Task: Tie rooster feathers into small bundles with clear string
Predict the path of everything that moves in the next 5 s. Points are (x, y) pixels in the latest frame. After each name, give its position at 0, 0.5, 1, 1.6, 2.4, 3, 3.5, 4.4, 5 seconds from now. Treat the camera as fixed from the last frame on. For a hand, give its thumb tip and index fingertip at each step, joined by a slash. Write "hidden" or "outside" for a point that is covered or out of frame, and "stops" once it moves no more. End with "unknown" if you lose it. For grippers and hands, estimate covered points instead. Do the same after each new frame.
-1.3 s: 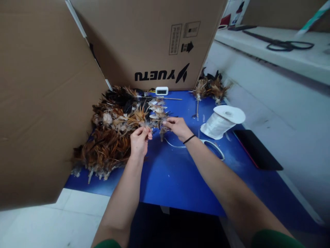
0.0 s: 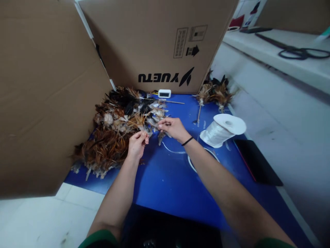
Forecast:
small bundle of brown and black feathers: (141, 125) (160, 129) (160, 128) (160, 130) (164, 132) (165, 133) (168, 136) stops
left hand: (147, 132)/(147, 135) (159, 137)/(158, 137) (160, 135)/(158, 135) (161, 138)/(160, 139) (165, 140)/(163, 141) (167, 142)/(165, 142) (167, 142)/(167, 144) (165, 143)/(168, 147) (166, 143)/(168, 147)
right hand: (159, 126)/(158, 125) (167, 135)/(165, 130) (169, 142)/(167, 137) (175, 142)/(170, 140) (172, 144)/(168, 139) (171, 140)/(169, 140) (171, 141)/(168, 142) (170, 142)/(167, 143) (168, 142)/(167, 142)

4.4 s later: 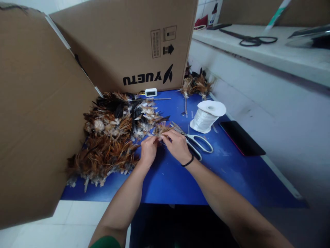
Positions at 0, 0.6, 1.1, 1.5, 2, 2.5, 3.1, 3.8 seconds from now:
small bundle of brown and black feathers: (161, 131) (162, 130) (154, 126) (153, 126) (153, 125) (152, 125) (158, 127) (161, 131)
left hand: (159, 139)/(163, 142) (159, 138)/(162, 142) (154, 134)/(153, 137) (154, 134)/(153, 137) (154, 133)/(154, 135) (153, 133)/(152, 135) (159, 136)/(158, 137) (161, 138)/(160, 138)
right hand: (163, 136)/(160, 137) (161, 136)/(160, 137) (172, 129)/(170, 124) (159, 141)/(158, 133) (163, 136)/(163, 141) (165, 137)/(167, 143) (165, 138)/(165, 141) (162, 137)/(162, 137)

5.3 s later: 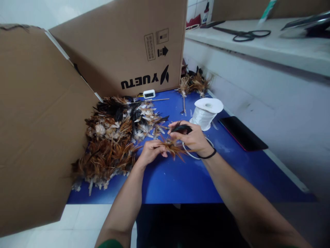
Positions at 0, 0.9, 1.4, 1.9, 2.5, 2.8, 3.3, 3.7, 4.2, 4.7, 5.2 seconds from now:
small bundle of brown and black feathers: (173, 144) (174, 147) (175, 146) (174, 145) (175, 145) (174, 145) (158, 132) (156, 130) (150, 126) stops
white-handled scissors: (194, 145) (194, 145) (194, 145) (194, 145) (194, 145) (194, 145) (194, 145) (194, 145) (188, 134) (187, 135) (194, 152)
left hand: (168, 148)/(167, 153) (170, 151)/(168, 159) (171, 151)/(168, 157) (171, 150)/(168, 156) (171, 150)/(168, 154) (171, 149)/(168, 155) (161, 141)/(160, 145) (159, 138)/(158, 142) (152, 134)/(151, 137) stops
right hand: (170, 134)/(170, 127) (170, 146)/(168, 140) (172, 144)/(170, 138) (171, 148)/(169, 141) (170, 149)/(167, 141) (169, 148)/(166, 142) (179, 133)/(178, 128) (187, 141)/(182, 141) (191, 145)/(192, 139) (191, 144)/(194, 136) (201, 160)/(205, 150)

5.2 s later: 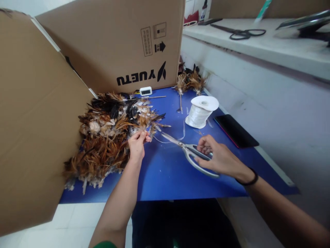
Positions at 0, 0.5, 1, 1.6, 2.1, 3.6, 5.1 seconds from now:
small bundle of brown and black feathers: (144, 123) (142, 124) (142, 122) (146, 125) (155, 123) (158, 126) (161, 129)
white-handled scissors: (190, 149) (199, 159) (205, 153) (212, 152) stops
clear string: (168, 142) (168, 142) (168, 142) (163, 136) (167, 132) (164, 134) (161, 138)
left hand: (147, 131)/(147, 133) (146, 130)/(145, 133) (146, 130)/(146, 133) (150, 133)/(149, 135) (159, 131)/(156, 133) (161, 133)/(159, 136) (158, 136)/(160, 140)
right hand: (196, 157)/(200, 148) (213, 166)/(207, 158) (203, 151)/(198, 147) (164, 136)/(165, 138) (167, 133)/(167, 135) (168, 134)/(166, 136) (164, 139)/(163, 142)

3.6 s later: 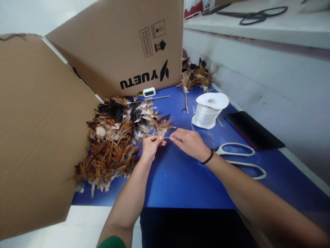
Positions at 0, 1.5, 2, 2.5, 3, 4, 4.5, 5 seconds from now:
small bundle of brown and black feathers: (162, 129) (165, 132) (171, 140) (163, 130) (164, 127) stops
clear string: (168, 138) (163, 142) (164, 140) (158, 139) (160, 136) (163, 137) (162, 139) (166, 137)
left hand: (165, 136)/(164, 138) (162, 139)/(164, 143) (169, 145)/(168, 149) (159, 136)/(161, 139) (158, 136)/(162, 139) (161, 133)/(161, 135) (162, 135)/(162, 136) (164, 138)/(167, 138)
right hand: (172, 137)/(171, 139) (168, 143)/(167, 145) (165, 139)/(167, 138) (161, 136)/(161, 138) (162, 134)/(160, 137) (164, 132)/(168, 137) (162, 135)/(168, 140) (165, 136)/(166, 139)

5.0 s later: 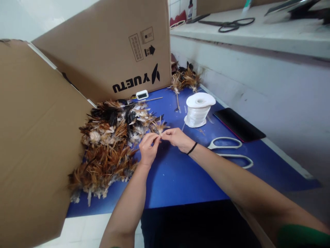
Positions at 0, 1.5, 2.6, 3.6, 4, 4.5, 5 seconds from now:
small bundle of brown and black feathers: (160, 129) (159, 131) (159, 134) (161, 135) (162, 136) (160, 137) (160, 138)
clear string: (160, 136) (164, 136) (166, 140) (164, 136) stops
left hand: (159, 138)/(162, 137) (164, 137)/(162, 138) (166, 143)/(167, 143) (167, 141)/(162, 141) (167, 140)/(162, 141) (166, 141)/(159, 142) (165, 142)/(159, 141)
right hand: (160, 136)/(161, 139) (165, 138)/(164, 141) (169, 138)/(168, 141) (167, 140)/(164, 142) (166, 140)/(167, 143) (164, 142)/(165, 144) (163, 145)/(167, 148)

